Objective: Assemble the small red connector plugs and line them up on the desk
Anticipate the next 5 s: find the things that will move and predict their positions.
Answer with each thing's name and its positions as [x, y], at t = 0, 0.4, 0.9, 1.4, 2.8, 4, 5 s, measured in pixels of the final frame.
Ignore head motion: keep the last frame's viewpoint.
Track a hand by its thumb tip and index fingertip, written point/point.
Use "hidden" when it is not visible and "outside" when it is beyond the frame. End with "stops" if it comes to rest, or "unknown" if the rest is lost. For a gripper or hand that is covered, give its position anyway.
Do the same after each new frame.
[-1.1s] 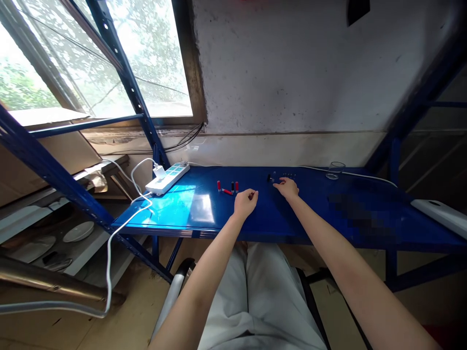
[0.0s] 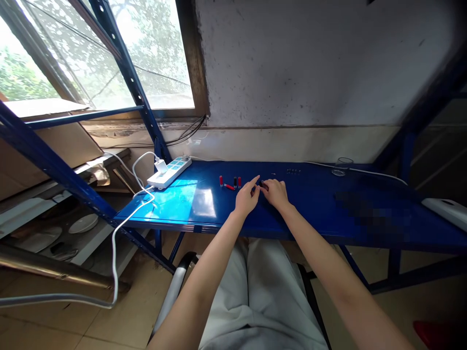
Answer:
black connector plug: [263, 185] [259, 187] [259, 184] [261, 184] [259, 186] [248, 184] [248, 185]
left hand: [259, 188]/[260, 177] [257, 190]/[259, 184] [253, 185]/[253, 184] [255, 185]/[255, 184] [257, 188]/[256, 184] [232, 183]/[231, 181] [244, 182]/[246, 190]
right hand: [261, 185]/[263, 188] [261, 187]/[260, 187] [266, 183]/[264, 181] [268, 184]/[266, 182] [263, 187]/[261, 182] [245, 188]/[248, 187] [274, 183]/[270, 186]

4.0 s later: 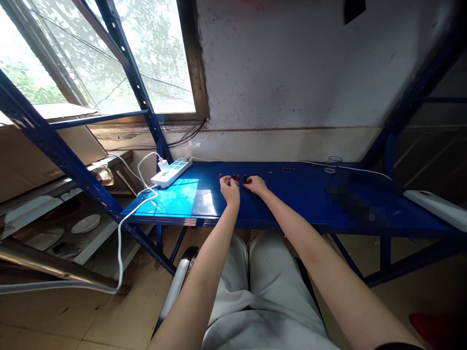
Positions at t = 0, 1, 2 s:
left hand: [231, 179]/[231, 177] [243, 178]/[245, 185] [242, 178]/[244, 185]
right hand: [243, 185]/[246, 184] [270, 178]/[267, 182] [269, 179]/[266, 182]

